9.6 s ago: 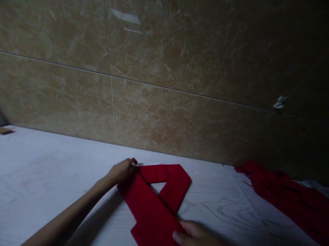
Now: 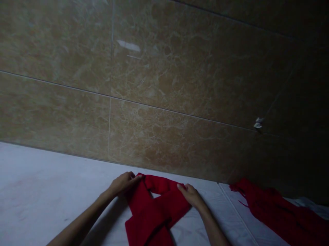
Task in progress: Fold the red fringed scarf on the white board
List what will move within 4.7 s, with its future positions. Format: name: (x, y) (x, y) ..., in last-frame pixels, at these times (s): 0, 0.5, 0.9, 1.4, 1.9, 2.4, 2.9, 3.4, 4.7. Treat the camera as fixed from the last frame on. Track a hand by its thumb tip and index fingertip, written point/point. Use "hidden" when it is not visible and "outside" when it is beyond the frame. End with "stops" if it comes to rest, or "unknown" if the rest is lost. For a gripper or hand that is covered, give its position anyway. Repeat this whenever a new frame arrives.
folded red fringed scarf: (156, 210) (171, 215) (177, 220) (172, 223) (175, 223) (173, 227) (172, 230) (170, 226) (169, 215)
left hand: (141, 175)/(134, 180) (138, 175)/(137, 173) (152, 173)/(149, 174) (162, 212)/(165, 193) (163, 208)/(165, 195) (195, 213)/(196, 202) (195, 216)/(196, 202) (147, 181)/(146, 178) (148, 178)/(146, 181)
right hand: (178, 182)/(183, 189) (214, 192)/(211, 189) (208, 178)/(202, 179) (183, 224)/(179, 201) outside (180, 243)/(183, 233) outside (187, 216)/(181, 206) (196, 187)/(196, 194)

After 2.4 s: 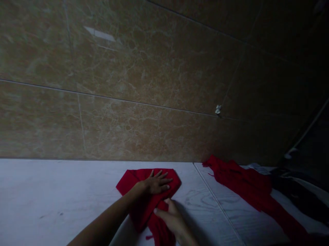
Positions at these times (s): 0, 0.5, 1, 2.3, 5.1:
folded red fringed scarf: (152, 202) (151, 204) (148, 201) (150, 194) (148, 197)
left hand: (170, 187)/(172, 179) (170, 189)/(172, 180) (127, 170)/(126, 168) (128, 168)/(127, 171) unknown
right hand: (155, 210)/(159, 203) (152, 228)/(153, 221) (160, 189)/(157, 184) (174, 168)/(174, 174) (180, 178)/(179, 179)

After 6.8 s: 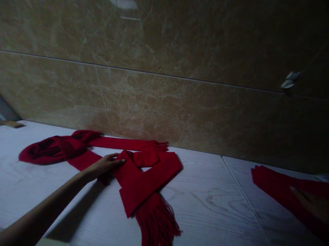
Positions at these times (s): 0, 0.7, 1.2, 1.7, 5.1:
folded red fringed scarf: (147, 186) (146, 185) (146, 185) (146, 185) (241, 192)

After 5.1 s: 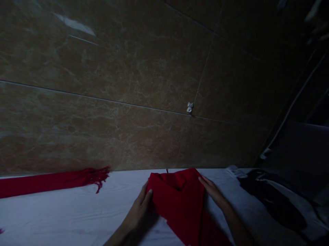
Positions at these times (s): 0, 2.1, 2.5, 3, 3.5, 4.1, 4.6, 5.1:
folded red fringed scarf: (177, 202) hidden (198, 183) stops
long red fringed scarf: (51, 182) outside outside outside outside outside outside outside

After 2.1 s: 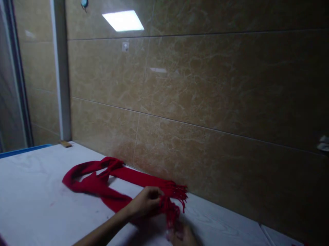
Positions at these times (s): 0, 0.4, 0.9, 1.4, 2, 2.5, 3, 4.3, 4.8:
long red fringed scarf: (100, 186) (123, 194) (125, 196) (125, 196) (127, 198) (126, 194) (134, 198) (137, 201) (133, 197)
left hand: (164, 201)/(163, 204) (191, 209)/(190, 213) (183, 200)/(183, 205) (188, 221)/(187, 209) (186, 210)/(183, 214) (171, 190)/(170, 192) (186, 217)/(177, 218) (188, 209)/(184, 212) (170, 190)/(174, 190)

